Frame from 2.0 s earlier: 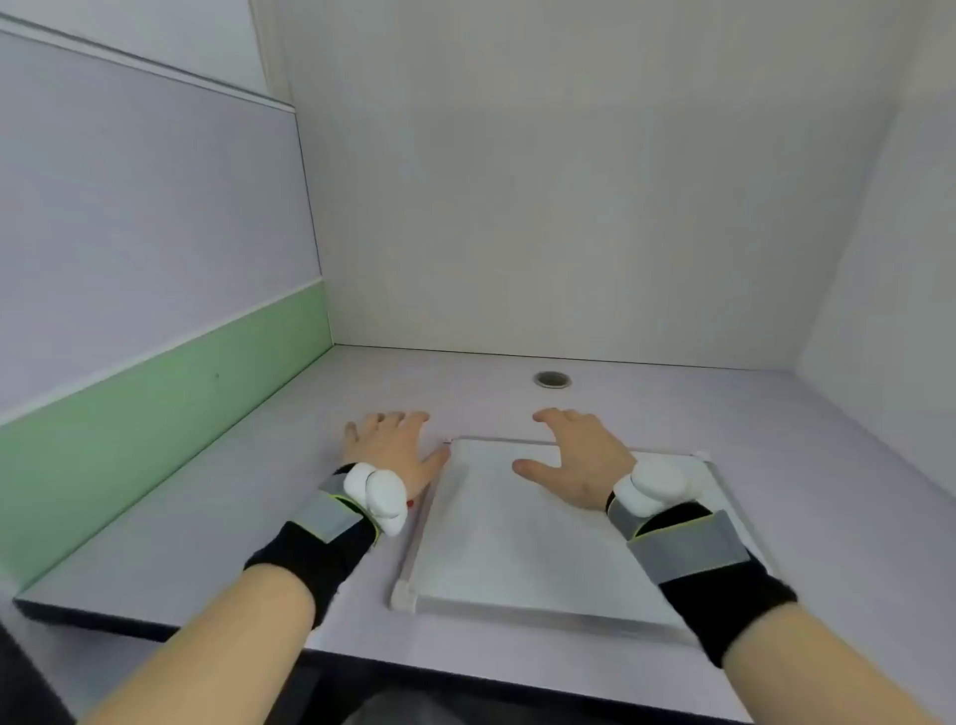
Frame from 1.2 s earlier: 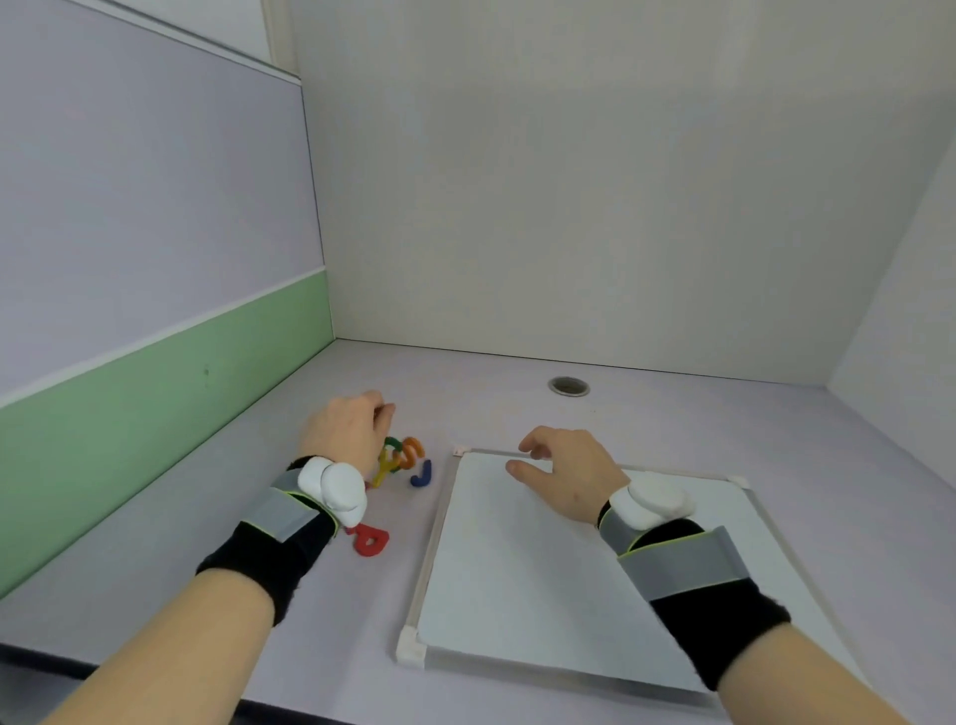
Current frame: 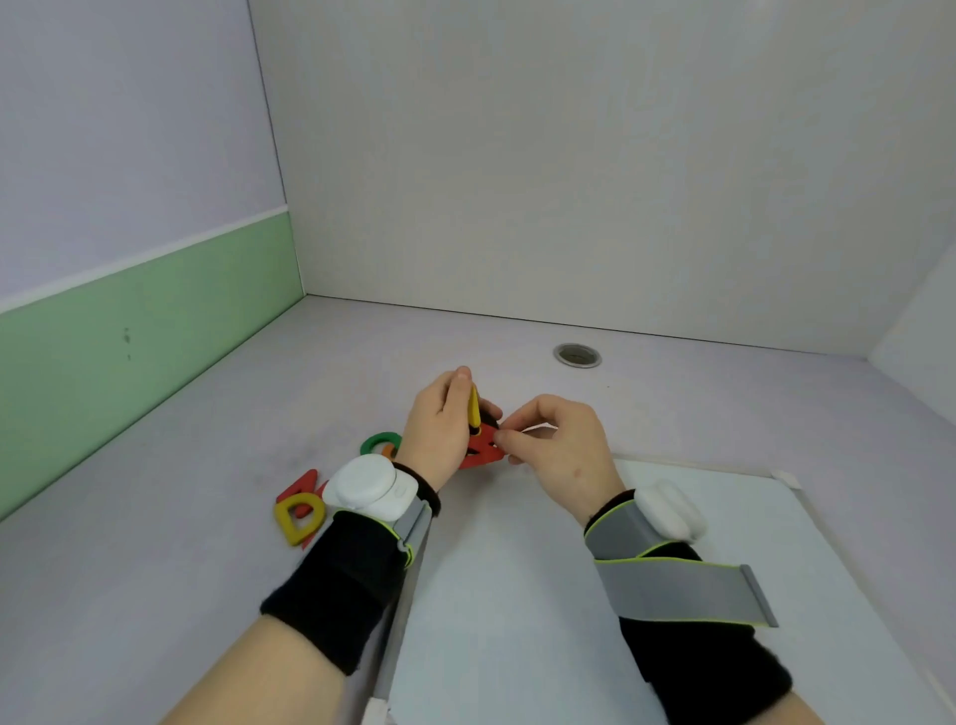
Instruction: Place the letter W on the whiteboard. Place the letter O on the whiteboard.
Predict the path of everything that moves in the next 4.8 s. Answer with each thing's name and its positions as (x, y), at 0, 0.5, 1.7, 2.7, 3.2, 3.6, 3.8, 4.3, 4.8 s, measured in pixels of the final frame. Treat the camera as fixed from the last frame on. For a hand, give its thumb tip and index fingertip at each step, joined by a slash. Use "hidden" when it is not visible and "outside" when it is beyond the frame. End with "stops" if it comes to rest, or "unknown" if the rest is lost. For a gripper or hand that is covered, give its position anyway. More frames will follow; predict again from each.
red letter W: (482, 447) (506, 436) (484, 458) stops
orange letter G: hidden (462, 421) (445, 416) (468, 425) (485, 430) (496, 420) (508, 412) (547, 469) (531, 460)
yellow letter N: (474, 407) (448, 399) (432, 395) (457, 403) (471, 407) (456, 404) stops
left hand: (461, 366)/(479, 402) (434, 362)/(453, 391) (413, 358)/(434, 387) (443, 363)/(462, 393) (460, 369)/(478, 401) (441, 365)/(460, 393) stops
right hand: (497, 438)/(504, 432) (527, 429)/(527, 413) (489, 459)/(487, 433) (490, 417)/(495, 410) (488, 435)/(491, 420) (507, 418)/(514, 413) (521, 411)/(526, 404) (570, 456)/(542, 452) (557, 438)/(521, 438)

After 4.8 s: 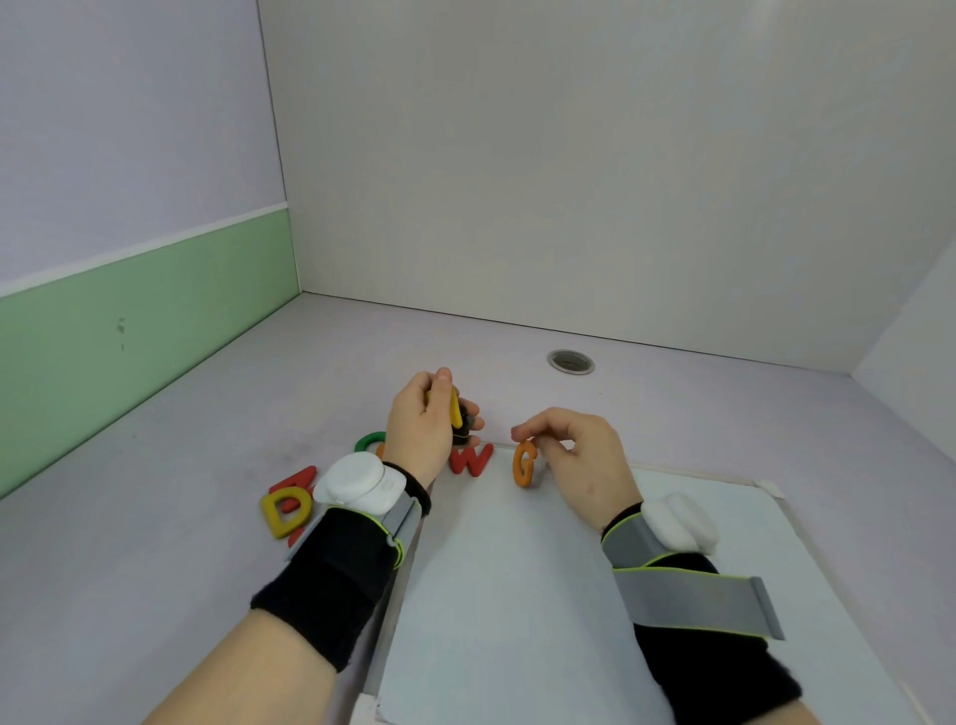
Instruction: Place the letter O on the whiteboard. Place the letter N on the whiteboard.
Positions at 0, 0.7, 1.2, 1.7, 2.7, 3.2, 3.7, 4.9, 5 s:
yellow letter N: (454, 408) (452, 407) (456, 403) (514, 411) (586, 472) (584, 479) (582, 479) (589, 486) (589, 486)
left hand: (444, 368)/(460, 393) (439, 368)/(459, 393) (443, 369)/(467, 397) (518, 405)/(527, 395) (517, 399)/(512, 414) (515, 399)/(509, 419) (509, 396)/(504, 419) (619, 440)/(625, 426) (623, 442)/(628, 432)
right hand: (551, 443)/(516, 442) (531, 475)/(529, 431) (517, 470)/(521, 428) (536, 409)/(534, 402) (595, 458)/(596, 454) (588, 492)/(581, 455) (579, 481)/(576, 455) (646, 438)/(631, 419) (638, 445)/(629, 436)

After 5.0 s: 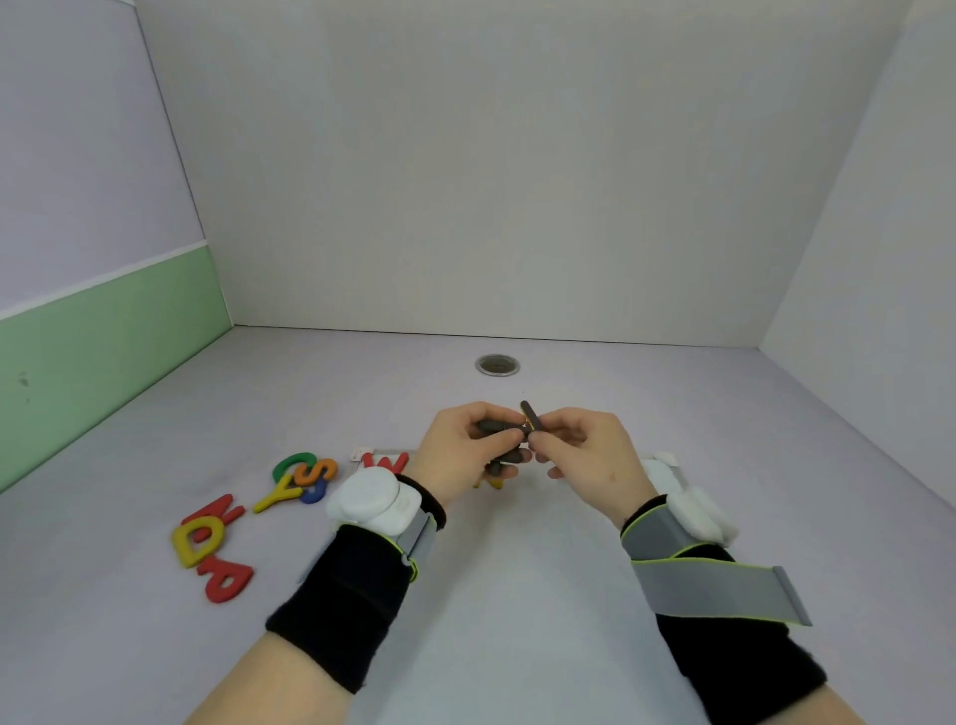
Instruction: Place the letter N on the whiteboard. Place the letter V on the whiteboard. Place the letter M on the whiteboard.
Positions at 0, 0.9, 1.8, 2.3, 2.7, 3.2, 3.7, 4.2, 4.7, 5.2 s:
yellow letter V: (530, 416) (532, 473) stops
green letter M: hidden hidden (522, 447) (573, 437) (589, 473) stops
green letter X: hidden hidden (495, 459) (490, 452) (492, 453) (492, 450) (492, 448) (506, 457) (512, 457) (561, 459)
left hand: (517, 434)/(523, 424) (473, 425)/(480, 414) (510, 450)/(512, 427) (489, 438)/(505, 423) (491, 437)/(506, 421) (492, 435)/(508, 418) (493, 433)/(509, 415) (511, 436)/(512, 407) (518, 437)/(510, 429) (515, 430)/(519, 431)
right hand: (533, 436)/(526, 428) (532, 485)/(535, 452) (531, 447)/(529, 434) (596, 427)/(579, 427) (593, 458)/(592, 442) (595, 461)/(599, 450) (568, 484)/(575, 446) (564, 466)/(582, 451) (521, 458)/(522, 454) (553, 450)/(573, 459)

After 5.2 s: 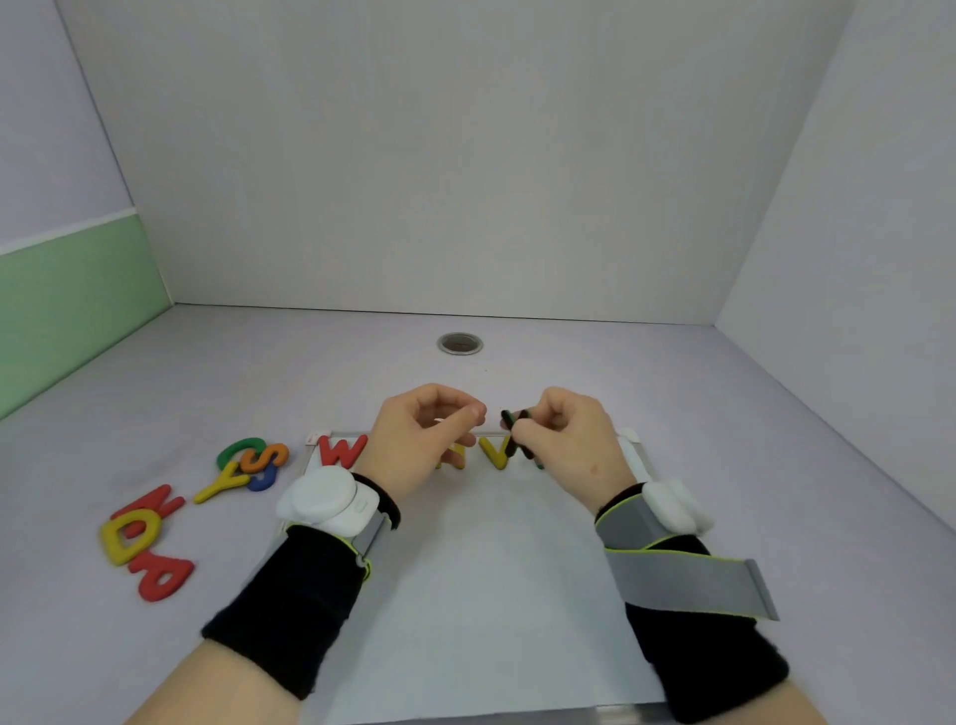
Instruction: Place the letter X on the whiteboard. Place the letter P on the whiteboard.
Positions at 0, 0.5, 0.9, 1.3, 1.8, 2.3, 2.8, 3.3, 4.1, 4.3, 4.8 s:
green letter X: (520, 435) (592, 436) (595, 445) (595, 444) (589, 450) stops
bunch of letters with green C and yellow Y: (232, 468) (232, 468) (232, 468) (232, 468) (232, 468) (232, 468) (232, 468) (232, 468) (209, 478) (191, 496) (172, 488)
yellow D and red Z letter pair: (137, 525) (137, 525) (137, 525) (137, 525) (137, 525) (137, 525) (137, 525) (137, 525) (162, 514) (179, 507) (169, 500)
left hand: (475, 408)/(480, 409) (464, 403)/(472, 409) (461, 403)/(473, 410) (461, 404)/(472, 412) (458, 403)/(470, 410) (459, 404)/(471, 413) (458, 403)/(469, 412) (364, 405)/(378, 411) (217, 539)/(183, 451) (227, 521)/(194, 443) (229, 518)/(191, 491)
right hand: (514, 427)/(534, 435) (581, 435)/(597, 435) (589, 456)/(591, 423) (593, 454)/(591, 426) (554, 449)/(543, 432) (541, 441)/(543, 435) (534, 430)/(536, 418) (389, 443)/(388, 427) (248, 463)/(226, 457) (220, 480)/(192, 479) (198, 477)/(185, 446)

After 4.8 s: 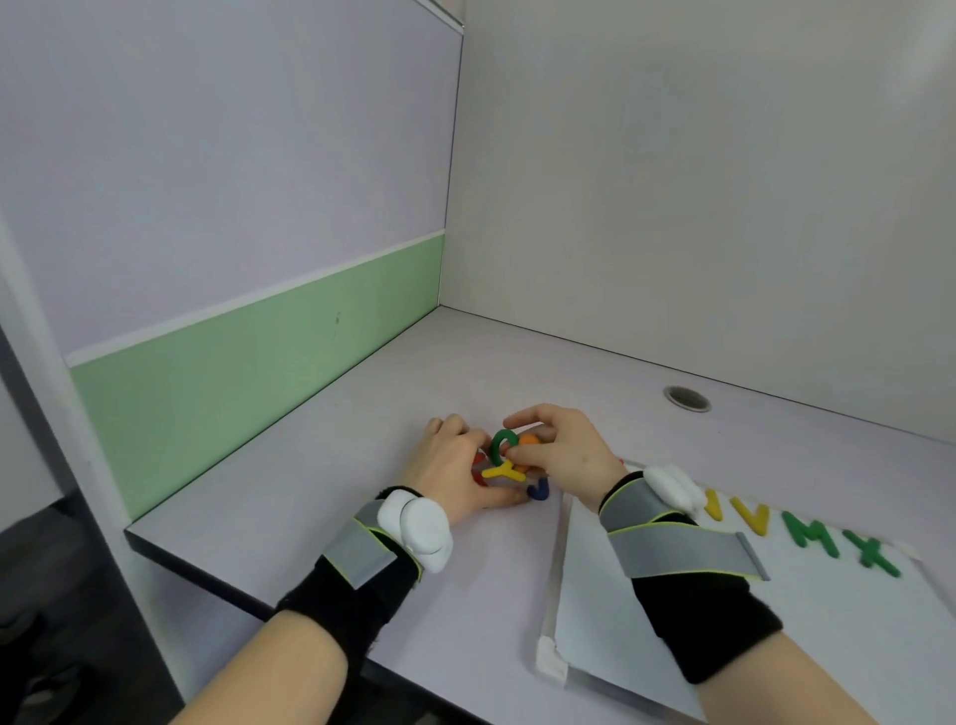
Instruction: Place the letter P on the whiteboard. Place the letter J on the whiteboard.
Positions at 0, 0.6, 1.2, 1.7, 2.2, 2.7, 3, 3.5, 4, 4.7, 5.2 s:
red letter P: (465, 504) (465, 504) (465, 504) (465, 504) (465, 504) (461, 483) (472, 482) (598, 477) (598, 504) stops
blue letter J: (539, 489) (539, 489) (539, 489) (539, 489) (547, 501) hidden hidden hidden hidden (678, 517) (655, 522)
orange letter S: (527, 447) (528, 452) (505, 435) (486, 421) (475, 421) (471, 419) (471, 422) (512, 441) (584, 427) stops
bunch of letters with green C and yellow Y: (505, 457) (508, 450) (480, 447) (460, 430) (451, 427) (446, 425) (447, 428) (500, 447) (579, 430) (576, 438) (575, 438)
yellow D and red Z letter pair: (480, 465) (455, 435) hidden hidden hidden hidden hidden hidden hidden hidden hidden
left hand: (527, 495)/(490, 462) (480, 427)/(481, 425) (506, 413)/(502, 426) (480, 417)/(483, 424) (467, 415)/(471, 418) (464, 414)/(466, 418) (465, 418)/(467, 422) (515, 440)/(520, 445) (597, 423)/(600, 429) stops
right hand: (512, 454)/(505, 427) (516, 446)/(511, 427) (488, 440)/(492, 426) (532, 439)/(528, 429) (548, 479)/(524, 462) (445, 500)/(465, 471) (459, 490)/(473, 468) (587, 492)/(598, 468) (592, 511)/(597, 487) (692, 491)/(662, 465) (652, 516)/(642, 468)

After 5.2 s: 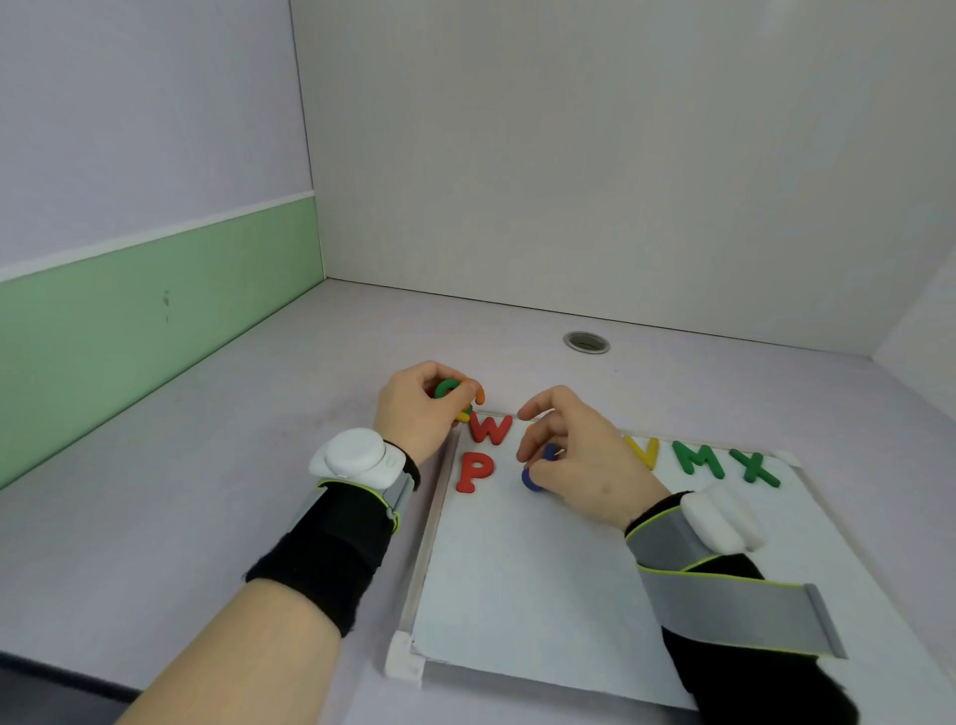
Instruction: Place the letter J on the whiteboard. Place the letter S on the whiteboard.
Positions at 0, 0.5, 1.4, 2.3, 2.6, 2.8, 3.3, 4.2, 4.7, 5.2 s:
orange letter S: (480, 393) (479, 396) (523, 393) (627, 420) (592, 477) (592, 485) (594, 486) (606, 503) stops
bunch of letters with green C and yellow Y: (453, 398) (452, 399) (498, 412) (560, 407) (555, 401) (559, 404) (557, 404) stops
left hand: (471, 380)/(474, 383) (472, 383)/(472, 384) (507, 377)/(516, 385) (556, 368)/(574, 378) (546, 363)/(564, 373) (550, 364)/(569, 375) (549, 364)/(567, 375) (538, 358)/(557, 368) stops
right hand: (534, 468)/(519, 418) (513, 478)/(510, 413) (528, 416)/(532, 393) (640, 412)/(631, 404) (593, 455)/(580, 447) (591, 460)/(576, 449) (575, 492)/(571, 445) (551, 502)/(511, 480) (546, 510)/(518, 483) (550, 504)/(527, 489)

